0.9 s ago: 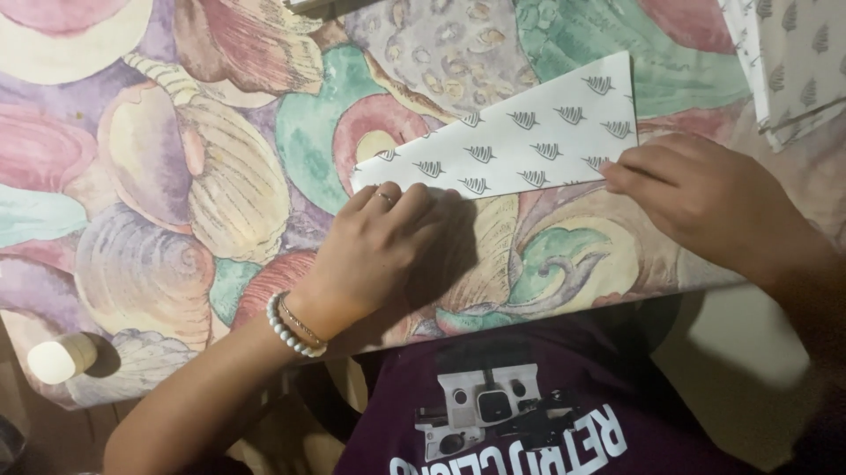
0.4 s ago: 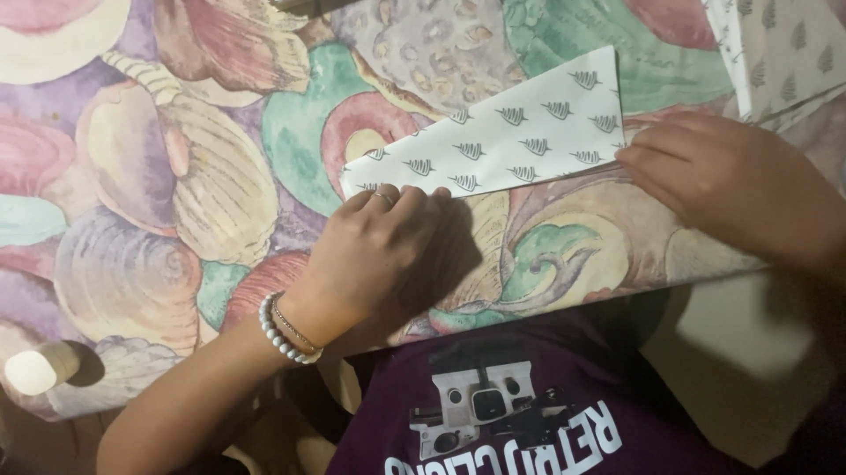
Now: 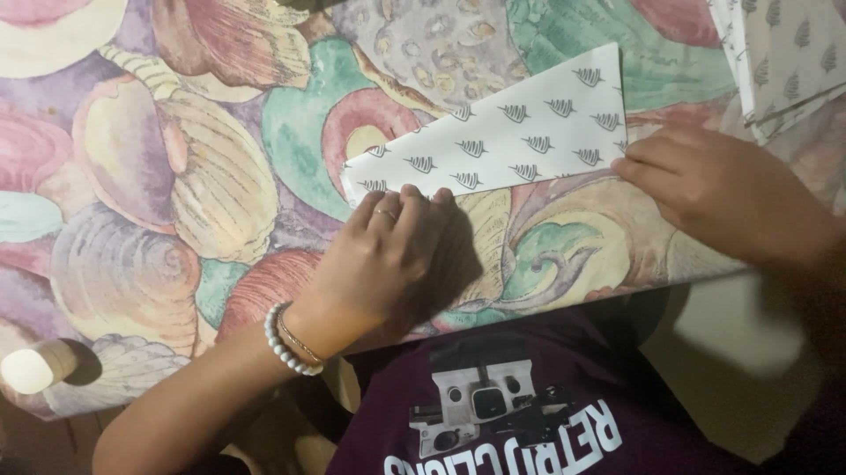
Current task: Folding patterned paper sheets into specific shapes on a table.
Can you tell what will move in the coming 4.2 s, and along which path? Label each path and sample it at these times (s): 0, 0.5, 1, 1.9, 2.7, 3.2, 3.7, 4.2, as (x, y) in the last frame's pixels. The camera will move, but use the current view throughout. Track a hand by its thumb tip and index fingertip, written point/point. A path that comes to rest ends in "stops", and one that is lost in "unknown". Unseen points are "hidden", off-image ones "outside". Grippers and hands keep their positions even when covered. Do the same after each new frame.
folded leaf-patterned paper wedge: (505, 135) (508, 134) (499, 136) (504, 137) (495, 143) (501, 157) (507, 170) outside
left hand: (427, 229)/(443, 196) (443, 240)/(460, 195) (461, 234)/(454, 210) (489, 263)/(483, 199) (450, 251)/(452, 184) (429, 262)/(430, 199) (400, 215)/(370, 141) (369, 113)/(345, 38)
right hand: (652, 189)/(614, 172) (650, 185)/(615, 169) (495, 171)/(472, 105) (597, 188)/(563, 172) (577, 164)/(551, 143) (552, 121)/(541, 90) (554, 103)/(558, 105) outside

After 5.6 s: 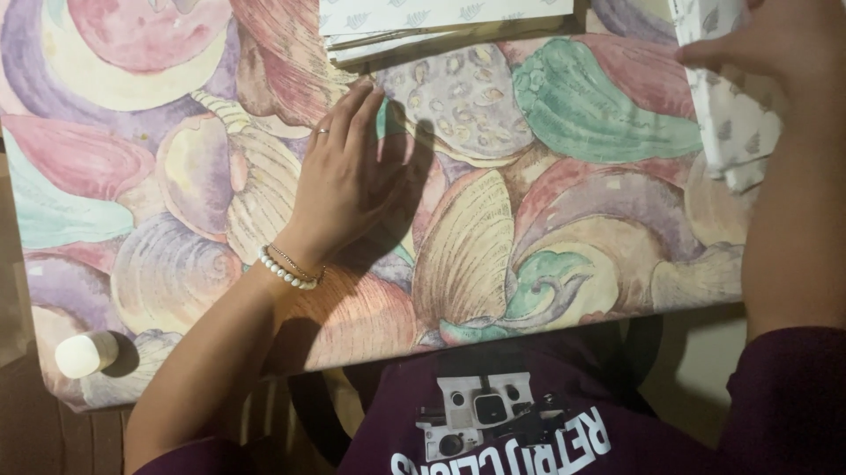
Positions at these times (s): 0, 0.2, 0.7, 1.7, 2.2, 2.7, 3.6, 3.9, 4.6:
folded leaf-patterned paper wedge: (730, 86) (728, 86) (737, 63) stops
white leaf-patterned paper sheet: (447, 11) (447, 11) (447, 11) outside outside outside outside (479, 72) (484, 87)
left hand: (412, 168)/(376, 94) (412, 161)/(376, 93) (364, 135)/(357, 130) (415, 46)/(418, 39) (384, 7)/outside (408, 41)/(420, 34) (411, 37)/(416, 15) (373, 63)/(367, 59) (366, 124)/(365, 114)
right hand: (671, 59)/outside (676, 36)/(723, 14) (507, 36)/(501, 35) outside (454, 5)/(459, 3) outside outside/(499, 2) (536, 128)/(501, 119) (569, 76)/outside

